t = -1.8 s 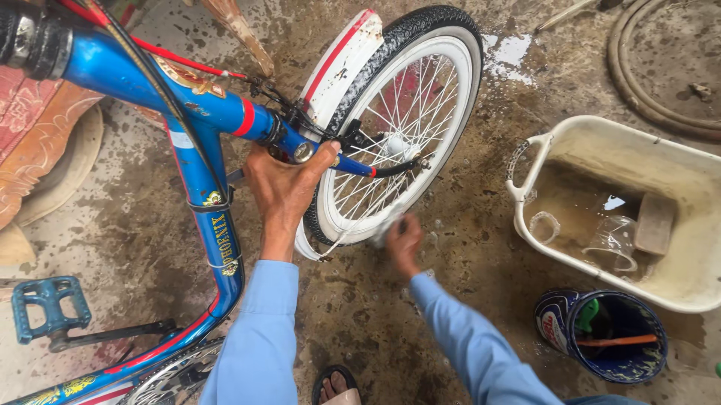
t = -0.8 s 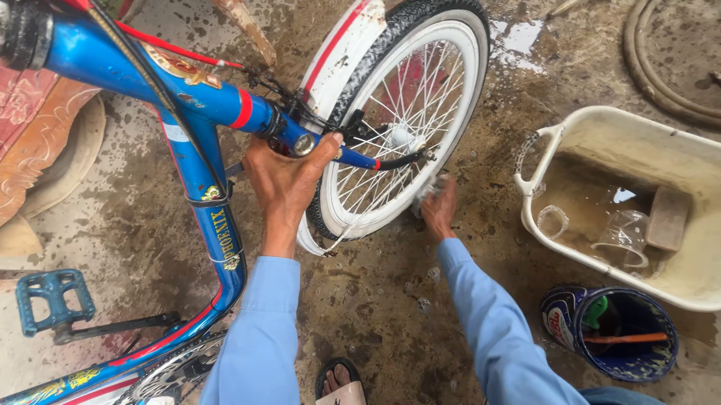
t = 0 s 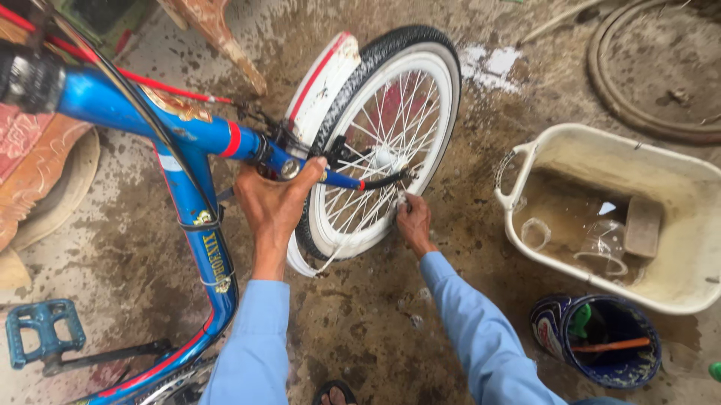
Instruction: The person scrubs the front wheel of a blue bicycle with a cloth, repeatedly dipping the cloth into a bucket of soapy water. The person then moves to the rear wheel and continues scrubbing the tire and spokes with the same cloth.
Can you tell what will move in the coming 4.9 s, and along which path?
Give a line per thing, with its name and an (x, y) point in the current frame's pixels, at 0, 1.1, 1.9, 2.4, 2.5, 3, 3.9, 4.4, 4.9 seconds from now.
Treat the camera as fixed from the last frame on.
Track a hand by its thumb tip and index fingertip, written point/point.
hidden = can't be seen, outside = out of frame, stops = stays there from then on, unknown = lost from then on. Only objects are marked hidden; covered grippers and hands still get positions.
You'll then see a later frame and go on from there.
grey cleaning cloth: (402, 200) (409, 213) (399, 220) (390, 225) (392, 226) (385, 223) (418, 193) (408, 171) (431, 185)
right hand: (404, 204)/(406, 194) (418, 206)/(419, 205) (396, 224)/(400, 221) (398, 220)/(399, 212) (399, 216)/(398, 211) (389, 225)/(390, 217) (424, 192)/(421, 188) (407, 167)/(404, 161) (445, 173)/(444, 166)

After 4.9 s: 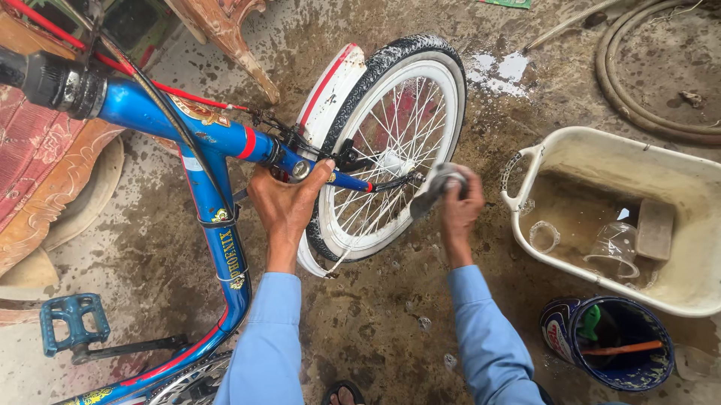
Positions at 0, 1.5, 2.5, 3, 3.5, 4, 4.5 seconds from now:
grey cleaning cloth: (437, 188) (415, 175) (453, 178) (425, 204) (464, 154) (425, 207) (418, 193)
right hand: (450, 177)/(450, 170) (423, 170)/(408, 155) (461, 168)/(472, 158) (419, 218)/(437, 191) (458, 166)/(468, 155) (426, 212)/(427, 204) (419, 196)/(420, 186)

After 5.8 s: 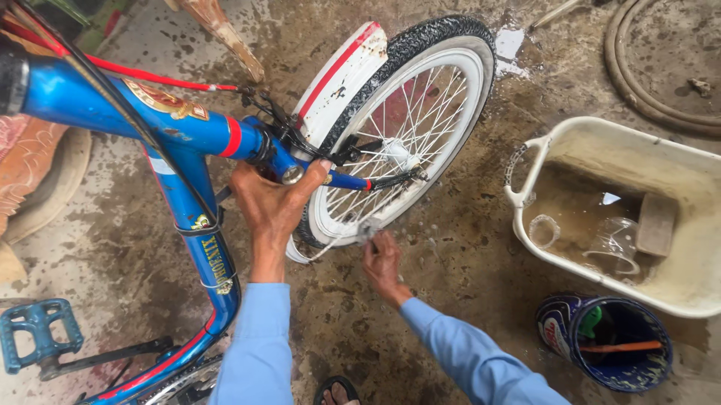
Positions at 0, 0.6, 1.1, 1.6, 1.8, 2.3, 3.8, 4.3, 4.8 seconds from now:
grey cleaning cloth: (368, 232) (389, 217) (419, 189) (474, 90) (451, 65) (447, 64) (415, 156) (419, 161) (431, 156)
right hand: (374, 240)/(377, 242) (387, 221)/(394, 225) (418, 193)/(421, 187) (475, 90)/(475, 99) (456, 67)/(455, 75) (457, 63)/(460, 58) (429, 163)/(423, 162) (425, 167)/(418, 161) (441, 164)/(435, 163)

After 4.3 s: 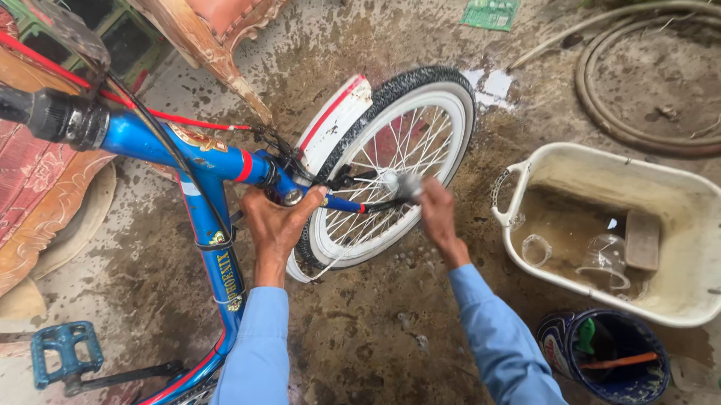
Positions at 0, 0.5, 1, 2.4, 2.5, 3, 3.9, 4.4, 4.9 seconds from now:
grey cleaning cloth: (408, 187) (418, 182) (442, 173) outside outside outside hidden outside outside
blue bicycle: (266, 172) (260, 171) (259, 175) (187, 156) stops
left hand: (320, 188)/(301, 177) (318, 188)/(297, 183) (311, 195)/(289, 186) (402, 171)/(297, 185) (431, 150)/(314, 173) outside/(351, 24) outside outside outside
right hand: (413, 192)/(407, 186) (428, 188)/(423, 188) (447, 156)/(438, 155) outside outside outside unknown

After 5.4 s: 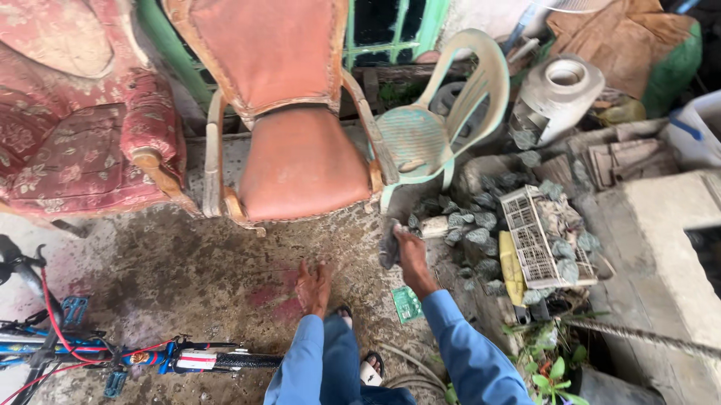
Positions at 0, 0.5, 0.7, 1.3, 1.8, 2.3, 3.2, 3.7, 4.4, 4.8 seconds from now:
grey cleaning cloth: (391, 243) (281, 246) (244, 250) (231, 295) (262, 316) (263, 345) (255, 392) (252, 394) (275, 396) (285, 385)
blue bicycle: (133, 358) (133, 358) (133, 358) (133, 358) (133, 358) (133, 358) (172, 357) (175, 358) (184, 353) (187, 365)
left hand: (323, 264)/(302, 260) (251, 284)/(240, 287) (229, 293)/(216, 308) (257, 345)/(255, 365) (282, 355)/(281, 371) (256, 362)/(244, 388) (239, 397)/outside (240, 398)/(237, 404) (242, 398)/outside outside
right hand: (397, 231)/(390, 238) (274, 226)/(276, 231) (235, 234)/(237, 237) (214, 290)/(220, 296) (243, 315)/(252, 319) (251, 342)/(256, 343) (257, 393)/(255, 395) (252, 392)/(251, 392) (275, 395)/(273, 395) (286, 386)/(285, 384)

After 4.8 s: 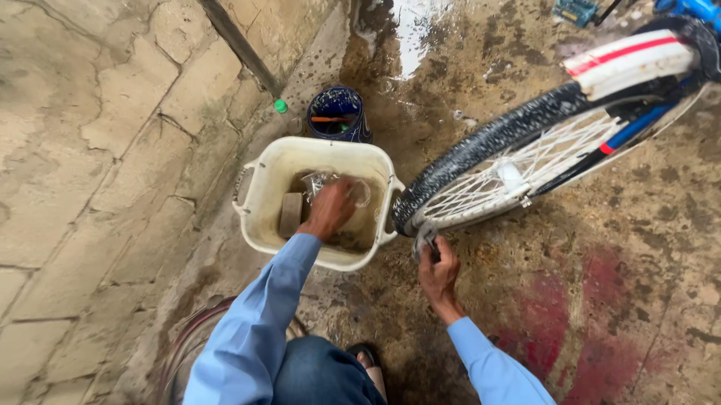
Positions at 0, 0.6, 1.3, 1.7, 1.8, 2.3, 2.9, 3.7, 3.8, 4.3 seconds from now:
grey cleaning cloth: (426, 240) (421, 259) (387, 244) (382, 238) (379, 240) (384, 253) (444, 249) (427, 208) (428, 218) (422, 219)
blue bicycle: (689, 28) (689, 28) (689, 28) (689, 28) (689, 28) (689, 28) (689, 28) (668, 92) (670, 91) (682, 85)
small clear plastic cup: (358, 194) (354, 187) (248, 278) outside outside hidden hidden hidden hidden hidden
left hand: (359, 191)/(354, 182) (361, 204)/(363, 194) (244, 294)/(248, 291) outside outside (306, 221)/(293, 211) (370, 191)/(377, 181) (441, 176)/(423, 181) stops
right hand: (423, 242)/(428, 241) (418, 262)/(422, 257) (387, 245)/(390, 243) (381, 239)/(386, 240) (381, 241)/(385, 239) (383, 254)/(384, 250) (450, 247)/(448, 248) (428, 223)/(427, 218) stops

